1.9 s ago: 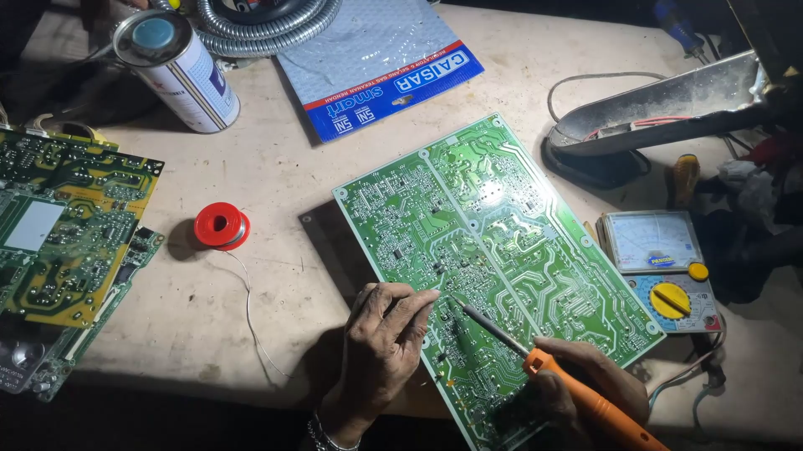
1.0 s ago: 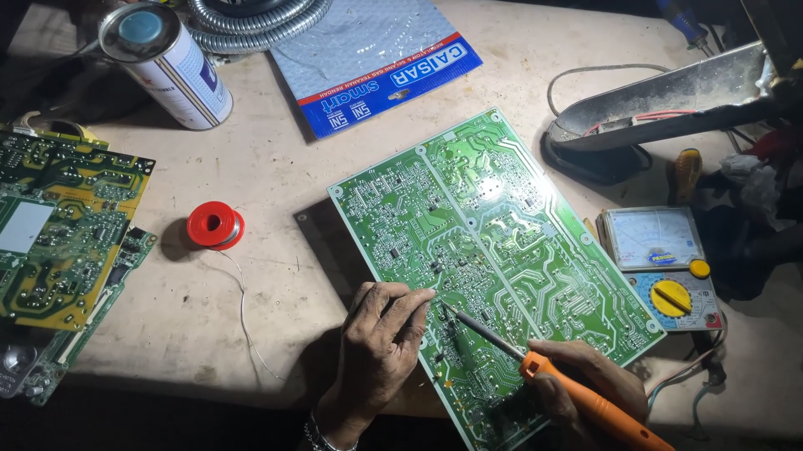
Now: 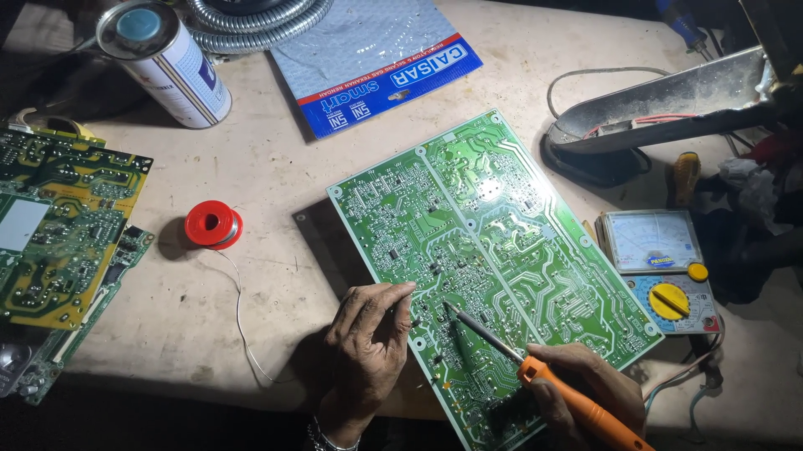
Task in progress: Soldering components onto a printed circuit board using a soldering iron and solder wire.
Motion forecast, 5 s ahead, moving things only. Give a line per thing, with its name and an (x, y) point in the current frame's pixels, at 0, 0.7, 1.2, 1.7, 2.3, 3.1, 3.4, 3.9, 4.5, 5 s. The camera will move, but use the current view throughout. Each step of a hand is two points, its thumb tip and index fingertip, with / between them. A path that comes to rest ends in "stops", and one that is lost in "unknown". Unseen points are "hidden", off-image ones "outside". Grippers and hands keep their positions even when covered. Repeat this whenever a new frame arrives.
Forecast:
left hand: (410, 296)/(414, 283) (429, 297)/(430, 288) (431, 296)/(432, 287) (433, 299)/(434, 290) (428, 296)/(430, 281) (395, 301)/(403, 285) (394, 302)/(393, 288) (410, 306)/(411, 299) stops
right hand: (540, 378)/(530, 348) (542, 380)/(535, 333) (533, 379)/(530, 343) (529, 384)/(530, 348) (527, 380)/(527, 347) (529, 383)/(529, 350) (529, 383)/(528, 350) (540, 390)/(542, 342) (522, 389)/(526, 345) (521, 385)/(525, 350)

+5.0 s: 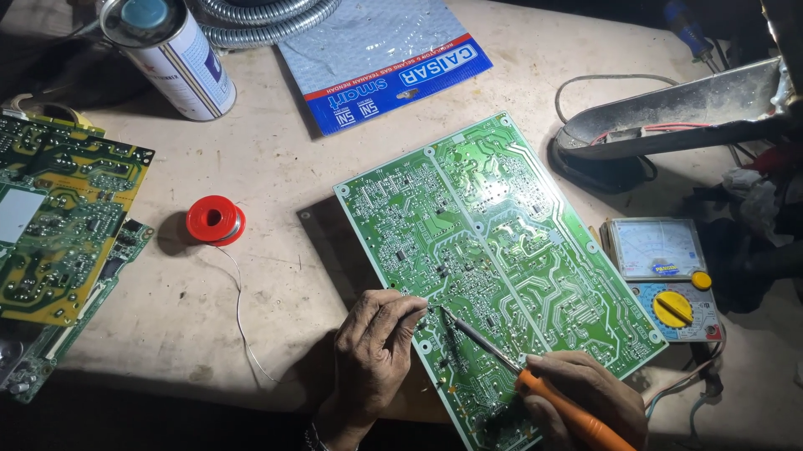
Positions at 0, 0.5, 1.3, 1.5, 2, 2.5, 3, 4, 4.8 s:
orange-handled soldering iron: (541, 391) (539, 389) (540, 393) (540, 396) (505, 362) (542, 400) (550, 393) (539, 397) (545, 394)
strand of solder wire: (245, 340) (246, 340) (250, 344) (251, 346) (233, 319) (248, 345) stops
right hand: (531, 393)/(536, 358) (527, 391)/(531, 355) (520, 402)/(529, 364) (518, 405)/(527, 365) (517, 399)/(510, 345) (520, 410)/(531, 365) (535, 401)/(540, 361) (524, 410)/(534, 358) (529, 405)/(537, 362)

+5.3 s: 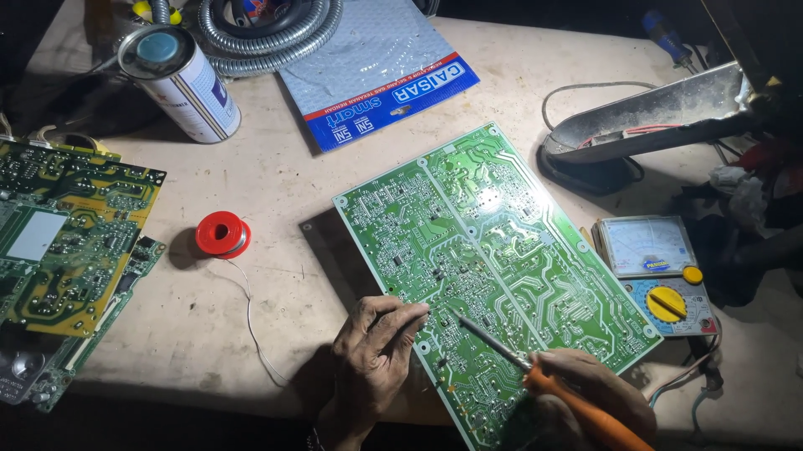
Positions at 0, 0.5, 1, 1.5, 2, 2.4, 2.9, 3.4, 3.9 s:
orange-handled soldering iron: (552, 388) (550, 383) (559, 380) (557, 381) (576, 341) (561, 318) (561, 317) (564, 322) (578, 319)
strand of solder wire: (257, 345) (260, 348) (246, 352) (259, 351) (257, 358) (263, 360) (264, 358) (264, 363) (260, 372)
left hand: (424, 319)/(425, 305) (434, 321)/(430, 314) (414, 331)/(412, 323) (429, 332)/(426, 324) (428, 333)/(425, 327) (430, 330)/(427, 324) (431, 329)/(427, 324) (428, 328)/(426, 324) (414, 336)/(414, 333)
right hand: (541, 401)/(544, 353) (538, 393)/(541, 351) (560, 390)/(554, 349) (555, 384)/(542, 350) (578, 356)/(564, 319) (563, 334)/(544, 304) (560, 333)/(540, 303) (564, 338)/(548, 308) (583, 333)/(561, 296)

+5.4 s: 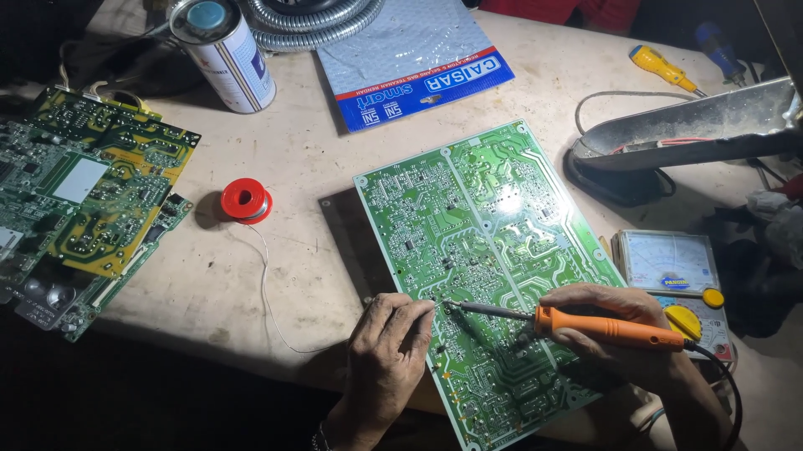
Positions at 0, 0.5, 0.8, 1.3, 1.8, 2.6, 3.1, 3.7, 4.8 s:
orange-handled soldering iron: (565, 324) (601, 324) (569, 340) (563, 339) (571, 336) (586, 378) (595, 402) (535, 388) (527, 385)
strand of solder wire: (269, 322) (249, 329) (262, 322) (266, 321) (251, 324) (249, 310) (249, 322) (264, 317) (261, 313)
left hand: (431, 307)/(431, 305) (391, 306)/(389, 297) (429, 311)/(429, 304) (431, 306)/(431, 304) (402, 301)/(404, 293) (383, 293)/(386, 286) (386, 303)/(389, 299) (409, 313)/(414, 304) (409, 312)/(412, 303)
right hand: (558, 334)/(547, 303) (602, 337)/(591, 298) (563, 351)/(555, 316) (556, 350)/(549, 315) (565, 346)/(558, 312) (763, 445)/(723, 428) (591, 409)/(609, 382) (530, 392)/(529, 357) (542, 393)/(524, 369)

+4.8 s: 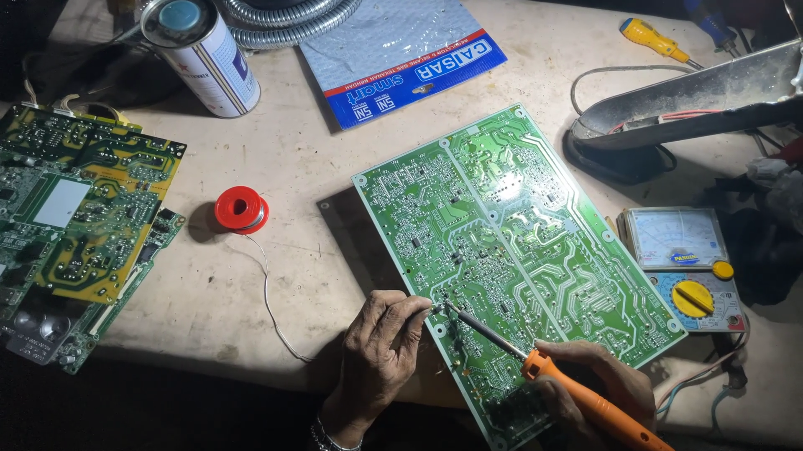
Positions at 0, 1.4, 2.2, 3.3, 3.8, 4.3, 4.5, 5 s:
right hand: (567, 380)/(546, 357) (559, 379)/(553, 347) (548, 379)/(545, 346) (563, 374)/(557, 359) (577, 354)/(546, 359) (544, 347)/(544, 381) (591, 378)/(555, 353) (566, 387)/(556, 340)

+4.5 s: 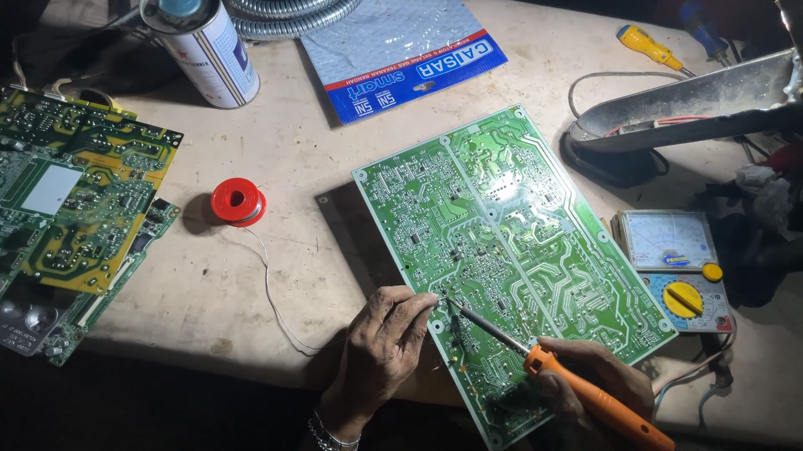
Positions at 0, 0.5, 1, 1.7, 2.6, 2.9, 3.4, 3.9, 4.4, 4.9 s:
left hand: (430, 306)/(435, 294) (430, 310)/(432, 299) (435, 311)/(435, 299) (436, 311)/(437, 298) (415, 312)/(417, 302) (417, 310)/(426, 300) (398, 300)/(431, 296) (404, 300)/(433, 295) stops
right hand: (586, 375)/(551, 351) (563, 383)/(554, 337) (567, 389)/(555, 342) (559, 386)/(548, 346) (583, 384)/(555, 356) (548, 384)/(541, 355) (541, 380)/(533, 356) (542, 380)/(530, 359) (562, 376)/(548, 341) (549, 343)/(550, 353)

